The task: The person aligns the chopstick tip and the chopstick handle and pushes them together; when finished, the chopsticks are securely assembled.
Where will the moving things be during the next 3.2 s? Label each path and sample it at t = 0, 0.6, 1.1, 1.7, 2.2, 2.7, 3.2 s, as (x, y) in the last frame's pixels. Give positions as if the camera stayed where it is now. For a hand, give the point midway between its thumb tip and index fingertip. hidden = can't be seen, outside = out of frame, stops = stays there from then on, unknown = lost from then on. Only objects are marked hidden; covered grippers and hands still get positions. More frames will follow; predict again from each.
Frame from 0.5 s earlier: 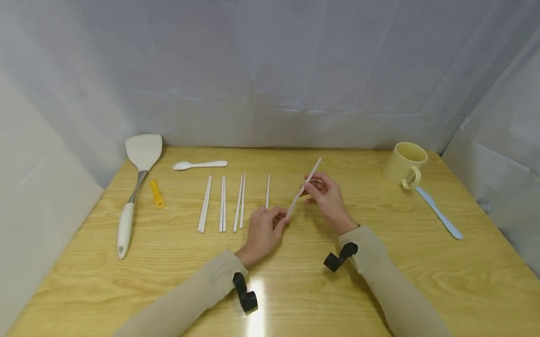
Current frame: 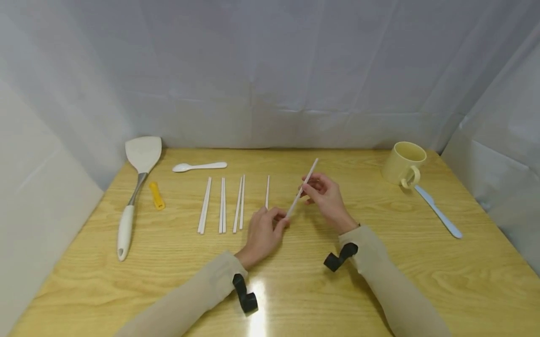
white chopstick: (301, 189) (300, 190) (299, 198) (295, 199) (286, 194) (278, 196) (273, 200)
left hand: (282, 217) (282, 219) (293, 220) (292, 225) (283, 219) (279, 218) (273, 218)
right hand: (295, 182) (293, 184) (289, 190) (285, 195) (288, 194) (288, 196) (292, 193)

